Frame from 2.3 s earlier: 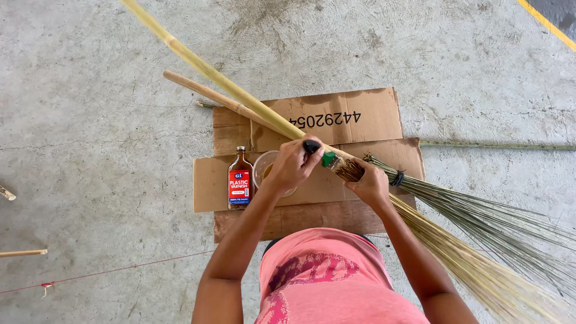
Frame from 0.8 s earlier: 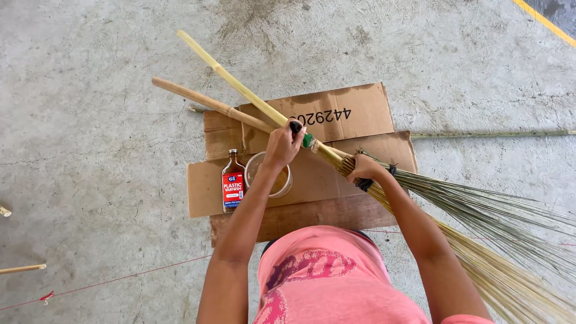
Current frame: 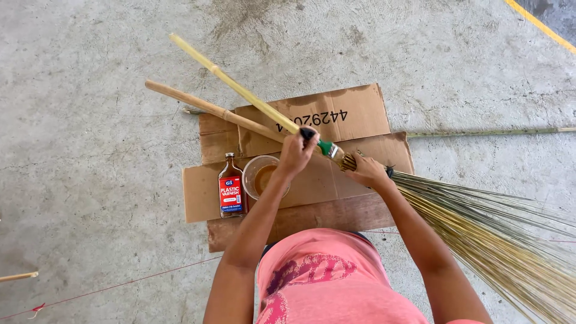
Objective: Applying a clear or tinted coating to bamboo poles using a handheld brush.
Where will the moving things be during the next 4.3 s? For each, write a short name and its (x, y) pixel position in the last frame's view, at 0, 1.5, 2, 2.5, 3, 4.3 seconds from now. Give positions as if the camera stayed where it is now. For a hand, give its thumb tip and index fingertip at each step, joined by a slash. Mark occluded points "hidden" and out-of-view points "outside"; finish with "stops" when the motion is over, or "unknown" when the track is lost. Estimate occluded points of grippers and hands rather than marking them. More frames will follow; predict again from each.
green and black paintbrush: (325, 147) (322, 144) (324, 143) (329, 141) (338, 146) (263, 160)
left hand: (318, 137)/(317, 140) (321, 139)/(318, 140) (324, 137)/(319, 135) (329, 137)/(325, 138) (337, 141)/(335, 141) (258, 151)/(254, 154)
right hand: (347, 173)/(353, 154) (360, 181)/(360, 157) (360, 180)/(361, 158) (362, 184)/(365, 160) (364, 184)/(363, 162) (360, 192)/(368, 169)

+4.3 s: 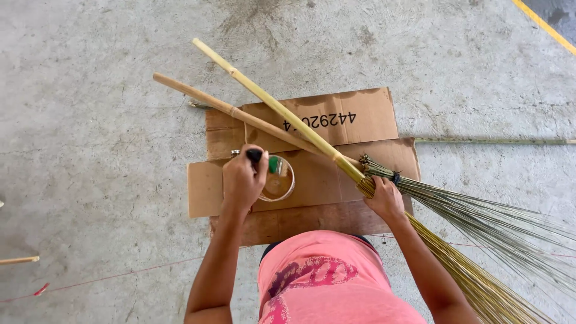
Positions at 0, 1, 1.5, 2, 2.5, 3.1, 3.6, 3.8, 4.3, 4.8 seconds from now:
green and black paintbrush: (271, 163) (273, 169) (240, 167) (241, 172) stops
yellow-bristled broom with pale bamboo handle: (345, 165) (343, 164) (342, 163) (345, 163) (344, 164) (348, 165) (355, 168) (355, 170) (357, 168) (378, 193)
left hand: (266, 154)/(262, 157) (277, 169)/(273, 163) (216, 155)/(220, 159) (214, 161)/(221, 164) (215, 163)/(222, 167) (212, 163)/(218, 167) (212, 164)/(218, 168) (208, 164)/(217, 169) (210, 161)/(220, 167) (211, 166)/(219, 171)
right hand: (364, 198)/(374, 176) (362, 197)/(373, 176) (362, 200)/(375, 180) (365, 198)/(376, 176) (366, 199)/(374, 184) (373, 203)/(379, 182) (384, 207)/(391, 185) (383, 208)/(388, 194) (378, 207)/(386, 187) (416, 241)/(416, 222)

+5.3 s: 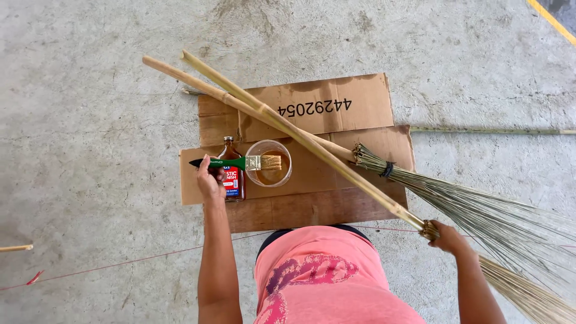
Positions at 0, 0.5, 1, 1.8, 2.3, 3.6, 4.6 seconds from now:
green and black paintbrush: (237, 163) (237, 163) (241, 162) (225, 155) (200, 129) (218, 84) (249, 106)
yellow-bristled broom with pale bamboo handle: (387, 202) (385, 202) (373, 184) (324, 140) (333, 159) (346, 169) (346, 168)
left hand: (205, 155)/(214, 160) (205, 156)/(214, 160) (208, 156)/(218, 160) (188, 144)/(198, 149) (172, 131)/(178, 130) (207, 88)/(203, 86) (234, 108)/(235, 105)
right hand: (428, 245)/(427, 222) (418, 218)/(419, 204) (303, 159)/(304, 140) (338, 155)/(340, 151) (353, 178)/(359, 186) (372, 195)/(373, 205) (360, 205)/(360, 200)

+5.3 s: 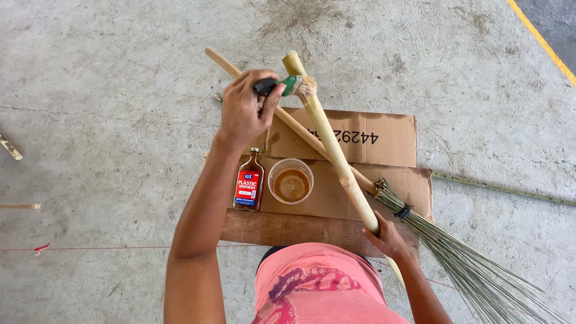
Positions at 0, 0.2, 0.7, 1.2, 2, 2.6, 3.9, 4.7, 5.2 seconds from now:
green and black paintbrush: (286, 86) (280, 70) (263, 45) (268, 49) (241, 40) (266, 62) stops
yellow-bristled broom with pale bamboo handle: (353, 191) (349, 184) (349, 171) (350, 171) (348, 179) (345, 177) (341, 169) stops
left hand: (282, 87)/(276, 84) (276, 67)/(269, 65) (261, 33)/(251, 35) (265, 33)/(258, 35) (231, 27)/(222, 37) (277, 49)/(263, 61) (280, 64)/(262, 60) (278, 68)/(264, 62) (278, 65)/(261, 58)
right hand: (363, 230)/(366, 215) (357, 215)/(363, 206) (360, 192)/(360, 176) (360, 194)/(361, 176) (355, 200)/(359, 194) (352, 204)/(351, 197) (351, 198)/(354, 191) stops

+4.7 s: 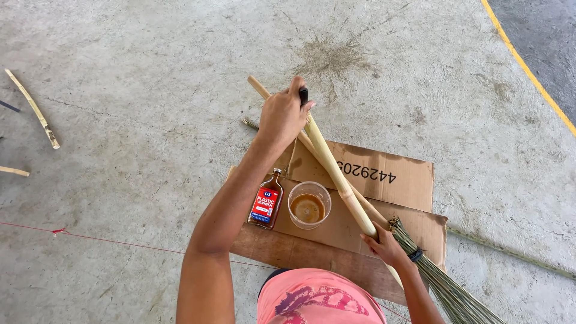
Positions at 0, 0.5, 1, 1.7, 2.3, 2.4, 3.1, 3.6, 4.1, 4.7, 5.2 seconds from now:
green and black paintbrush: (303, 96) (302, 97) (297, 98) (295, 98) (282, 83) (282, 93) (306, 116) (306, 107) (289, 93) (304, 86) (281, 84)
yellow-bristled broom with pale bamboo handle: (353, 203) (354, 204) (353, 205) (352, 204) (352, 203) (353, 207) (355, 205) (355, 207) (354, 205) (360, 208) (360, 193)
left hand: (312, 102)/(301, 96) (313, 100)/(299, 92) (308, 102)/(294, 92) (305, 101)/(292, 92) (290, 83)/(279, 79) (291, 90)/(281, 91) (315, 120)/(305, 119) (312, 107)/(304, 106) (299, 92)/(289, 89) (308, 86)/(302, 82) (289, 83)/(279, 79)
right hand: (361, 236)/(365, 226) (361, 235)/(364, 226) (361, 235)/(365, 227) (361, 235)/(366, 225) (360, 234)/(366, 227) (361, 234)/(372, 221) (360, 234)/(366, 228) (361, 237)/(365, 231) (366, 224)/(365, 228) (359, 235)/(363, 222) (365, 219)/(374, 204)

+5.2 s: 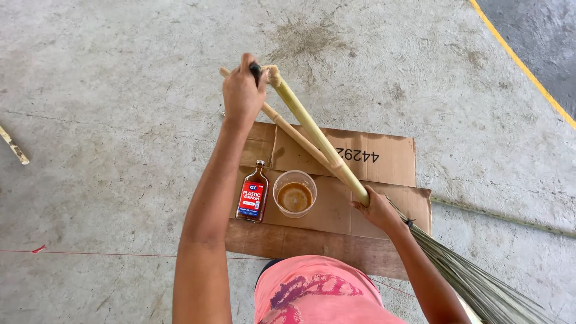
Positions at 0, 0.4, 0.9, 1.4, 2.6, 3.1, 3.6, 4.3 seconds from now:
green and black paintbrush: (257, 72) (241, 79) (271, 91) (265, 80) (292, 89) (295, 151) (298, 190) (275, 169)
yellow-bristled broom with pale bamboo handle: (347, 177) (345, 182) (344, 185) (339, 185) (343, 183) (344, 183) (351, 181) (350, 183)
left hand: (266, 70)/(255, 66) (249, 74)/(237, 73) (280, 90)/(271, 92) (274, 78)/(263, 78) (300, 81)/(288, 84) (299, 148)/(289, 144) (290, 194)/(302, 183) (269, 161)/(268, 162)
right hand: (354, 203)/(361, 187) (351, 202)/(357, 196) (348, 204)/(357, 188) (339, 202)/(350, 198) (343, 199)/(352, 192) (343, 199)/(352, 191) (348, 196)/(357, 194) (347, 199)/(356, 194)

